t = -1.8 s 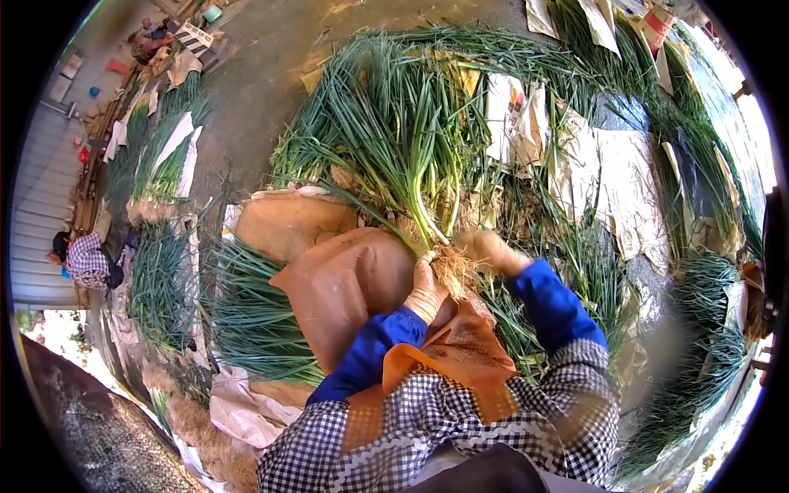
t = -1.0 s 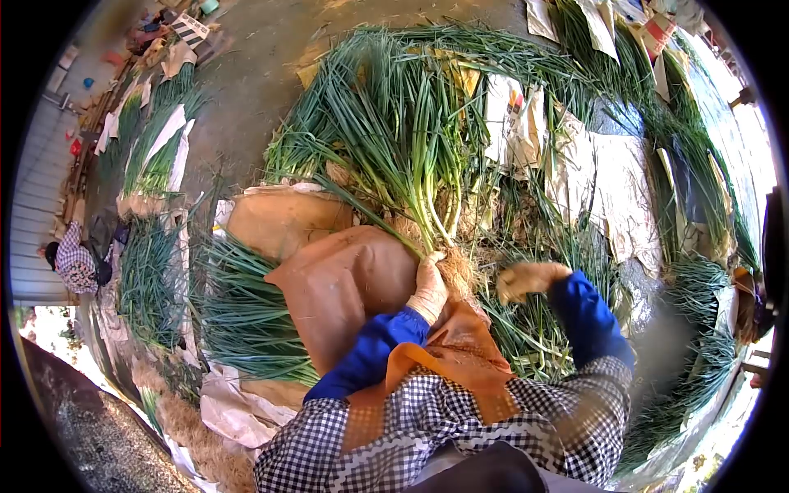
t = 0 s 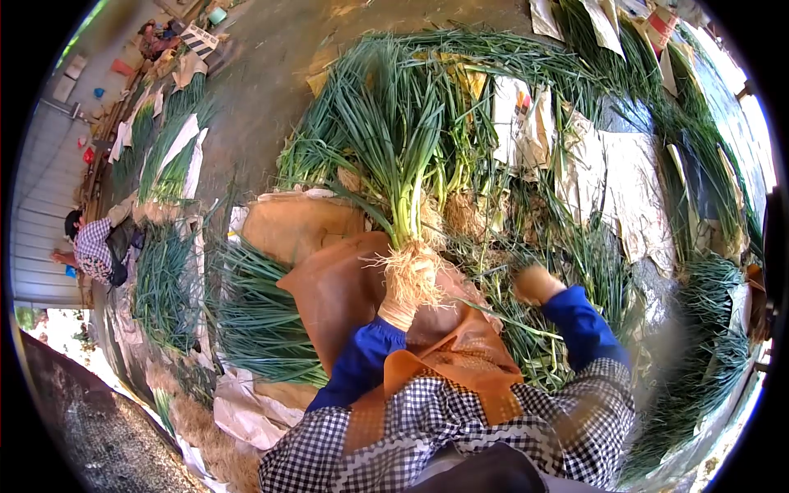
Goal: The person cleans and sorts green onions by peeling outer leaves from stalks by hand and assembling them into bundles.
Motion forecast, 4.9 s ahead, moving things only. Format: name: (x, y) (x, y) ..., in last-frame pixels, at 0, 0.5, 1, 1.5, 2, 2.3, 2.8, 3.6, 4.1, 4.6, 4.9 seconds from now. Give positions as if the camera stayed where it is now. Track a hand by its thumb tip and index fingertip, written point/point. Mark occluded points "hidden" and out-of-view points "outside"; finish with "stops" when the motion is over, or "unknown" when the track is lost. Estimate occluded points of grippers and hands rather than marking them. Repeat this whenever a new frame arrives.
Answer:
large bunch of green onions: (401, 179) (401, 186) (407, 190) (409, 184) (403, 190) (409, 195) (408, 198) (401, 203) (398, 195) (375, 200) (332, 185)
left hand: (417, 254)/(431, 255) (430, 262)/(432, 255) (433, 247)/(437, 239) (446, 243)/(452, 242) (439, 245)/(446, 243) (448, 252)/(453, 247) (439, 255)/(448, 251) (423, 267)/(433, 262) (411, 259)/(418, 264) (363, 263)/(376, 247) (359, 235)/(362, 218)
right hand: (507, 281)/(512, 274) (471, 284)/(470, 284) (437, 235)/(449, 237) (486, 227)/(479, 228) (466, 236)/(457, 235) (487, 225)/(473, 228) (451, 229)/(441, 228) (436, 252)/(428, 234) (434, 239)/(426, 229) (470, 226)/(471, 229) (436, 183)/(446, 178)

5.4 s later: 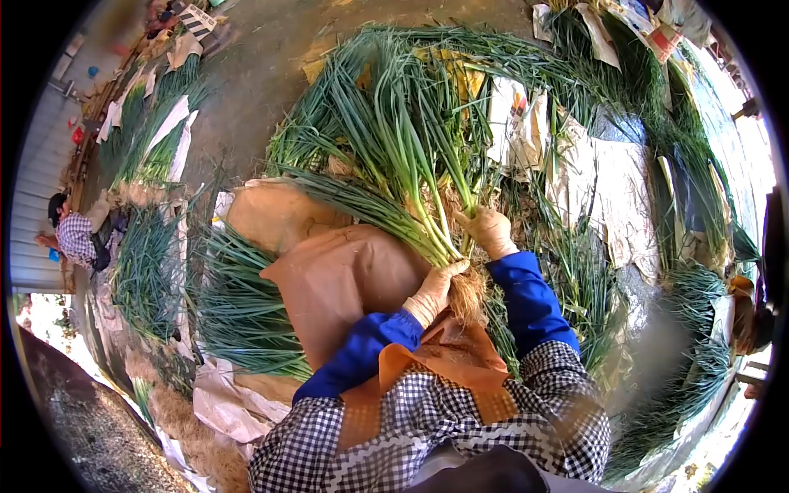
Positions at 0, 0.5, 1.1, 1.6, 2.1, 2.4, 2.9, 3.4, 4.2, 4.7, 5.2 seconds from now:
large bunch of green onions: (404, 203) (405, 196) (399, 200) (361, 180) (380, 185) (377, 183) (385, 189) (395, 200) stops
left hand: (464, 262)/(466, 258) (448, 251)/(457, 251) (427, 251)/(439, 258) (390, 248)/(404, 231) (420, 243)/(436, 234) (416, 245)/(436, 229) (436, 245)/(441, 239) (439, 250)/(450, 244) (442, 251)/(452, 247) (431, 251)/(447, 244) (428, 249)/(442, 244)
right hand: (459, 214)/(474, 220) (541, 314)/(547, 309) (435, 227)/(443, 228) (474, 207)/(481, 212) (481, 194)/(478, 205) (482, 249)/(489, 246) (463, 189)/(472, 195) (462, 260)/(456, 247) (495, 272)/(503, 290) (457, 154)/(441, 169) (495, 282)/(499, 287)

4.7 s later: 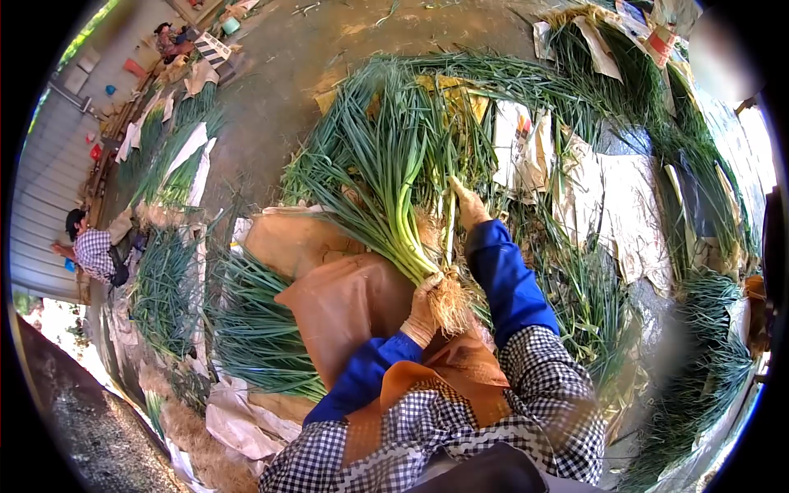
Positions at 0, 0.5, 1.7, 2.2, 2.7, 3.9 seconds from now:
large bunch of green onions: (394, 222) (399, 226) (384, 217) (391, 230) (383, 227) (321, 185)
left hand: (436, 276)/(452, 268) (433, 273)/(447, 269) (415, 280)/(412, 266) (411, 286)/(435, 280) (394, 285)/(410, 276) (244, 237)/(288, 210)
right hand: (460, 181)/(446, 196) (501, 305)/(506, 309) (464, 356)/(464, 349) (434, 225)/(422, 207) (442, 283)/(445, 281) (458, 184)/(458, 156)

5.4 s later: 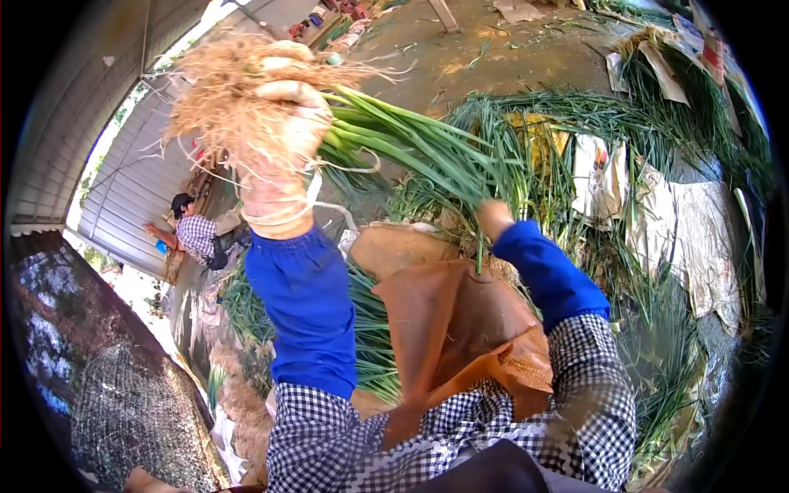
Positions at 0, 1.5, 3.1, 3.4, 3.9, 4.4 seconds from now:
large bunch of green onions: (376, 129) (364, 343) (398, 335) (377, 316) hidden hidden
small bunch of green onions: hidden hidden hidden hidden (488, 179) (474, 211)
left hand: (240, 66)/(261, 48) (387, 353)/(395, 345) (436, 353)/(437, 354) (404, 356)/(388, 356) (397, 257)/(393, 248) (491, 262)/(494, 256)
right hand: (481, 217)/(481, 216) (392, 290)/(388, 285) (633, 282)/(637, 283) (564, 275)/(572, 270) (509, 209)/(511, 180) (502, 233)/(512, 233)

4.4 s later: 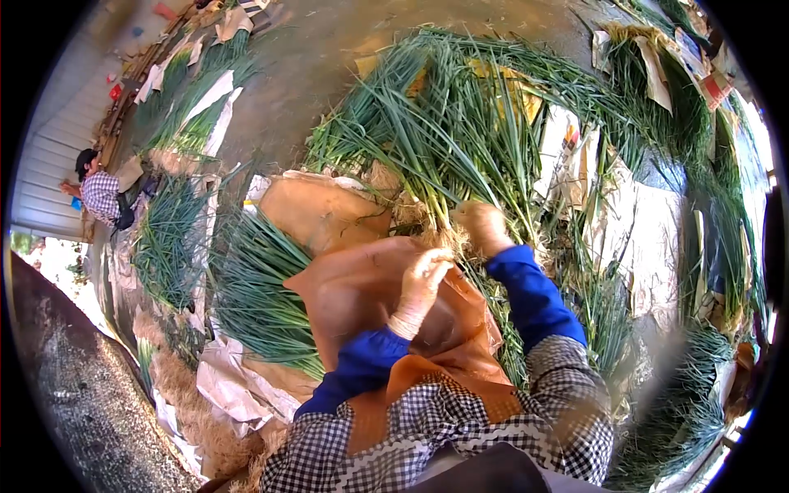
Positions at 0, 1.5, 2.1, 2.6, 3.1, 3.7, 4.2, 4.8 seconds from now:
small bunch of green onions: (422, 179) (439, 202) (469, 212) (470, 214) (466, 218) (479, 222) (478, 216) (468, 217)
left hand: (446, 264)/(449, 255) (477, 288)/(481, 281) (493, 297)/(483, 291) (491, 300)/(493, 302) (491, 293)/(493, 288) (495, 298)/(497, 295) (484, 286)/(494, 287) (480, 283)/(483, 283)
right hand: (454, 212)/(465, 212) (466, 250)/(465, 253) (484, 256)/(499, 252) (491, 249)/(500, 258) (540, 317)/(550, 310) (493, 266)/(488, 272) (514, 252)/(493, 253) (524, 335)/(529, 332)

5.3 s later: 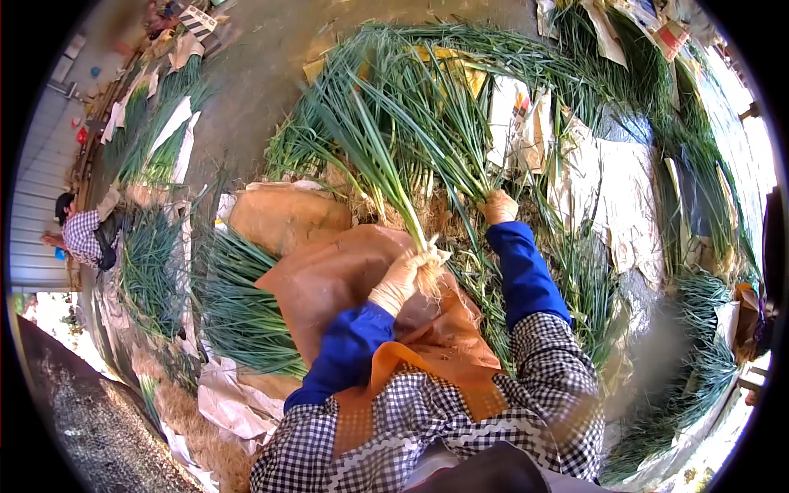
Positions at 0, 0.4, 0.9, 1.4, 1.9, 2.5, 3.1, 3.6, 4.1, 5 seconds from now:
small bunch of green onions: (388, 179) (389, 197) (414, 207) (416, 203) (413, 200) (418, 209) (408, 206) (405, 201) stops
left hand: (430, 252)/(438, 245) (444, 257)/(444, 256) (459, 268)/(457, 256) (456, 263)/(454, 256) (450, 256)/(450, 253) (451, 257)/(456, 254) (443, 260)/(449, 258) (434, 258)/(448, 260) (427, 254)/(440, 257) (447, 267)/(450, 263)
right hand: (479, 200)/(491, 198) (484, 204)/(492, 200) (458, 230)/(466, 230) (447, 217)/(455, 220) (494, 252)/(493, 253) (492, 283)/(497, 284) (441, 198)/(436, 207) (431, 196)/(426, 187) (528, 310)/(534, 305) (503, 274)/(501, 263)

